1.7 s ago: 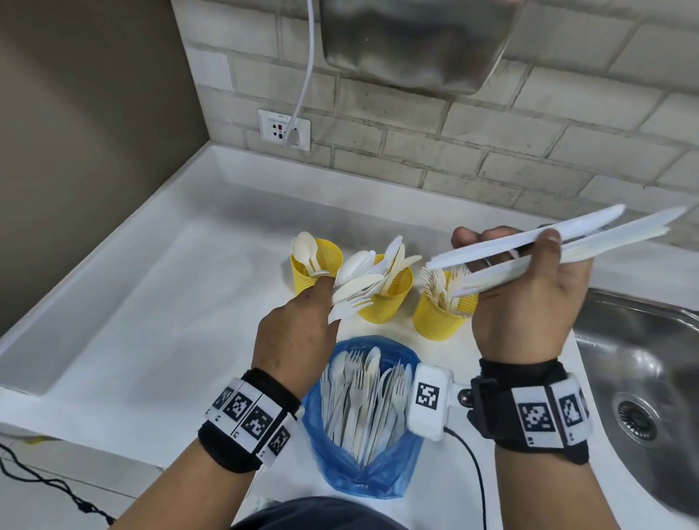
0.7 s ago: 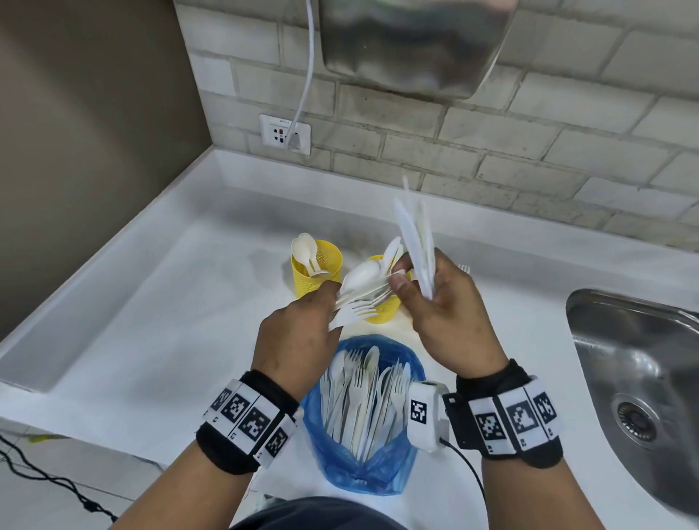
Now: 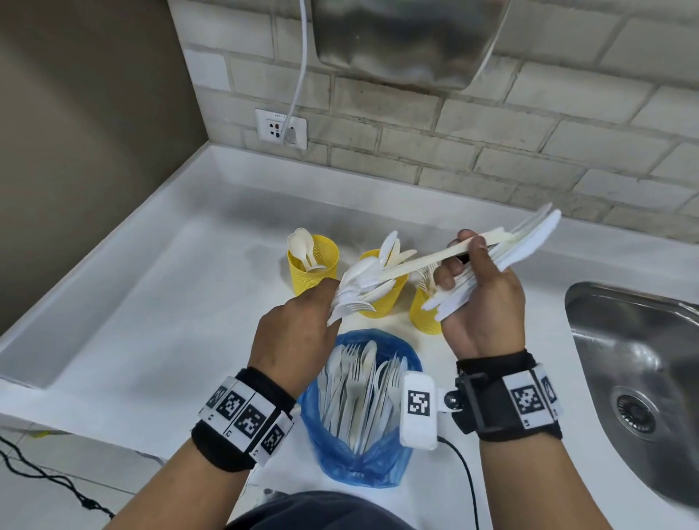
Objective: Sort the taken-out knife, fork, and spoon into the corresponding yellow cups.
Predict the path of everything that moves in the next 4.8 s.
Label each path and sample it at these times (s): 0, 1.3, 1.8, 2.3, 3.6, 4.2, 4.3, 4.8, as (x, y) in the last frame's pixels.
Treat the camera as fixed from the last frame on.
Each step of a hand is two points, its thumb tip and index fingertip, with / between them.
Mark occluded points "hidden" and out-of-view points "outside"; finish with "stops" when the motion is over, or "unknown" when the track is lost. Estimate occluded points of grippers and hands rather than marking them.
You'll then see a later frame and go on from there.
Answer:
bunch of white plastic knives: (497, 260) (449, 249) (439, 250) (421, 275) (503, 249) (562, 226) (574, 233) (541, 285)
bunch of white plastic spoons: (355, 282) (359, 279) (354, 288) (354, 315) (432, 284) (440, 276) (446, 275) (449, 296)
bunch of white plastic forks: (345, 307) (344, 309) (337, 320) (328, 336) (422, 318) (430, 306) (436, 306) (422, 312)
left hand: (337, 317)/(338, 291) (338, 313)/(343, 281) (336, 323)/(340, 295) (347, 335)/(353, 327) (442, 326)/(445, 340) (443, 313)/(454, 333) (447, 312)/(467, 330) (445, 314)/(464, 289)
right hand: (468, 239)/(459, 239) (400, 270)/(399, 279) (405, 268)/(403, 287) (382, 308)/(377, 315) (467, 280)/(464, 275) (503, 241)/(521, 251) (528, 230)/(537, 243) (531, 263)/(534, 263)

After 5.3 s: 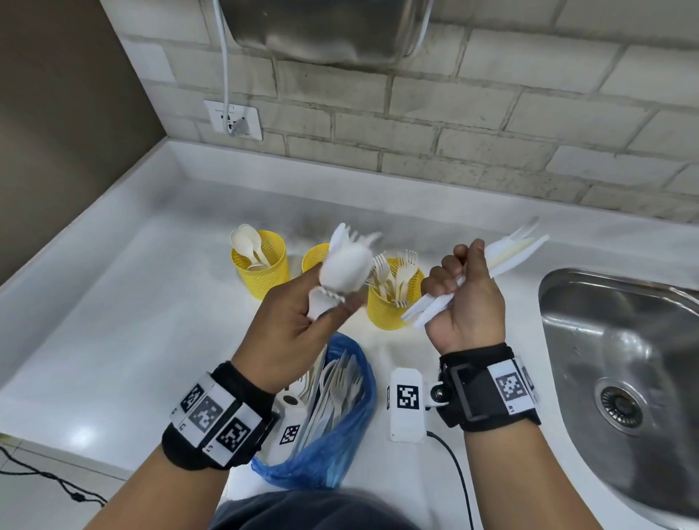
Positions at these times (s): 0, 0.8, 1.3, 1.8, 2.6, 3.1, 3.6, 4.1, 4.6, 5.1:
bunch of white plastic knives: (477, 275) (373, 275) (385, 277) (404, 268) (189, 218) (193, 247) (183, 266) stops
bunch of white plastic spoons: (344, 271) (312, 270) (306, 267) (265, 258) (200, 230) (199, 236) (204, 248) (203, 257) (212, 267) (237, 299)
bunch of white plastic forks: (323, 303) (320, 314) (318, 311) (283, 306) (205, 266) (202, 277) (206, 290) (205, 299) (213, 313) (224, 334)
left hand: (357, 297)/(364, 286) (336, 275)/(367, 273) (334, 267)/(356, 280) (292, 264)/(299, 290) (235, 255)/(221, 280) (234, 264)/(224, 289) (235, 276)/(235, 301) (234, 287)/(237, 309) (240, 299)/(261, 328) (265, 333)/(253, 355)
right hand: (476, 240)/(459, 255) (318, 270)/(328, 284) (339, 257)/(344, 277) (427, 232)/(409, 258) (312, 225)/(330, 254) (299, 238)/(337, 237) (321, 282)/(322, 284) (312, 286)/(317, 277) (278, 271)/(266, 279) (276, 286)/(271, 284)

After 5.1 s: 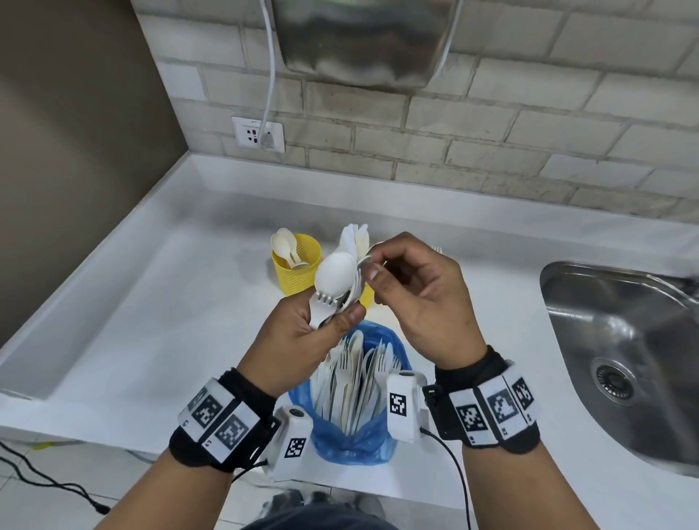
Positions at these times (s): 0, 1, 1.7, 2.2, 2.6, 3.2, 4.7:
bunch of white plastic spoons: (335, 280) (348, 282) (342, 268) (353, 258) (369, 252) (444, 250) (342, 250)
bunch of white plastic forks: (322, 310) (330, 310) (326, 300) (329, 302) (334, 303) (347, 311) (333, 292)
left hand: (357, 308)/(349, 326) (359, 306)/(361, 307) (352, 295)/(360, 274) (350, 301)/(347, 278) (357, 301)/(356, 276) (365, 318)/(370, 301) (357, 288)/(340, 329)
right hand: (369, 267)/(368, 265) (488, 197)/(492, 192) (361, 261)/(367, 264) (364, 236)/(382, 254) (356, 231)/(356, 244) (489, 200)/(461, 215) (357, 260)/(363, 244)

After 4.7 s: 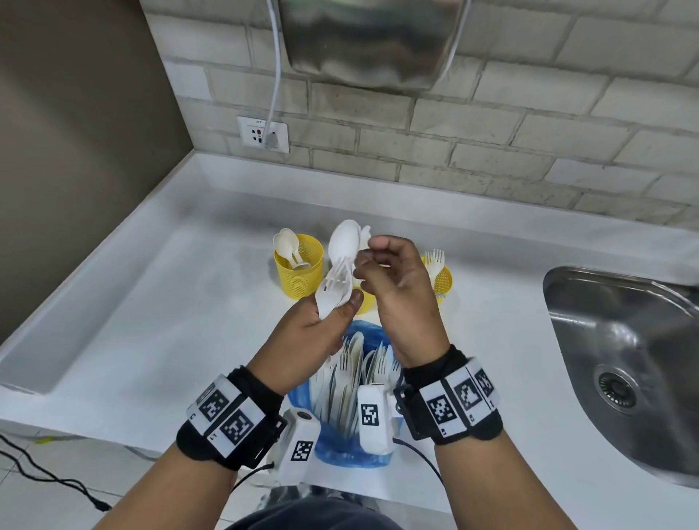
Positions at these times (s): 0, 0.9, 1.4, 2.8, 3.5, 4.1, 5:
bunch of white plastic spoons: (343, 251) (339, 252) (351, 245) (348, 245) (364, 264) (369, 269) (274, 210)
bunch of white plastic forks: (333, 293) (336, 293) (346, 286) (380, 266) (447, 246) (395, 251) (454, 235)
left hand: (357, 290)/(340, 330) (355, 295)/(360, 318) (368, 299)/(381, 316) (365, 296)/(363, 321) (354, 295)/(349, 271) (363, 302)/(360, 290) (289, 217)/(271, 206)
right hand: (358, 261)/(365, 246) (358, 288)/(364, 272) (353, 274)/(360, 258) (389, 242)/(378, 252) (443, 224)/(423, 245) (361, 267)/(363, 269) (449, 237)/(435, 232)

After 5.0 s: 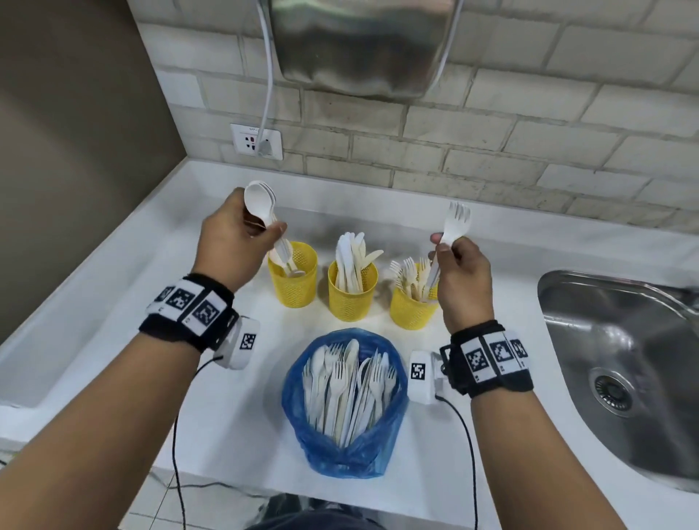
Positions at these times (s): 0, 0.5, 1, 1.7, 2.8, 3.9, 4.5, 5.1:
bunch of white plastic spoons: (266, 219) (287, 242) (295, 254) stops
bunch of white plastic forks: (447, 243) (435, 264) (423, 274) stops
left hand: (282, 225)/(264, 214) (293, 242)/(274, 225) (278, 266)/(281, 254) (283, 283)/(289, 280) (339, 400)/(330, 389) (346, 400)/(321, 378) (345, 398)/(331, 383) (347, 394)/(341, 390)
right hand: (442, 244)/(428, 240) (428, 261)/(430, 254) (448, 305)/(442, 280) (436, 299)/(426, 291) (359, 387)/(349, 391) (357, 405)/(383, 415) (353, 396)/(367, 401) (354, 394)/(360, 402)

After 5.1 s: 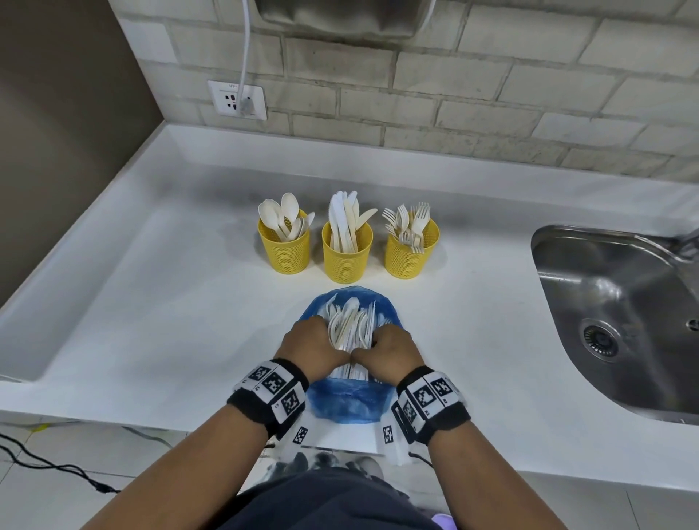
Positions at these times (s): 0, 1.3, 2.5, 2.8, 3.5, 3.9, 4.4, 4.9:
bundle of mixed white plastic cutlery: (351, 331) (358, 325) (360, 322) (357, 318) (342, 300) (350, 269) (362, 263) (361, 267)
left hand: (348, 351)/(341, 347) (338, 338)/(330, 330) (365, 365)/(366, 334) (365, 349)/(362, 318) (359, 307)/(349, 282) (375, 274)/(358, 236) (391, 285)/(377, 262) (390, 274)/(385, 267)
right hand: (354, 351)/(360, 357) (371, 338)/(381, 346) (356, 333)/(349, 332) (357, 318)/(356, 311) (360, 281)/(356, 254) (328, 343)/(334, 297) (345, 294)/(340, 283) (354, 316)/(340, 264)

